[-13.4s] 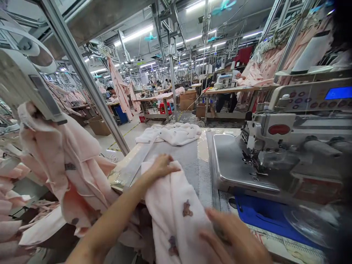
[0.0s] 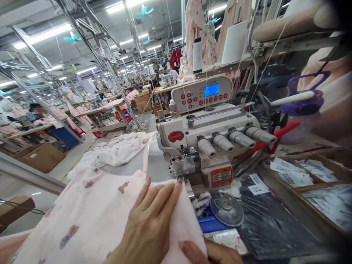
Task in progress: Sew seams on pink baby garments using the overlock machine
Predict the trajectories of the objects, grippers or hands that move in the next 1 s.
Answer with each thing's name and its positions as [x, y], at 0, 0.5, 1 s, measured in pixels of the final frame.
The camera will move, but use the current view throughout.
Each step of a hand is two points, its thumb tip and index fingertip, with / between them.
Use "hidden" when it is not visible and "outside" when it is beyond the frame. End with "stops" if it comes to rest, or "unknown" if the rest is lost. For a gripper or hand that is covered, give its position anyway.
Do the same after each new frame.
pink fleece garment with bear print: [105, 220] [124, 201] [137, 188]
left hand: [171, 205]/[186, 184] [175, 189]/[184, 185] [265, 188]/[265, 189]

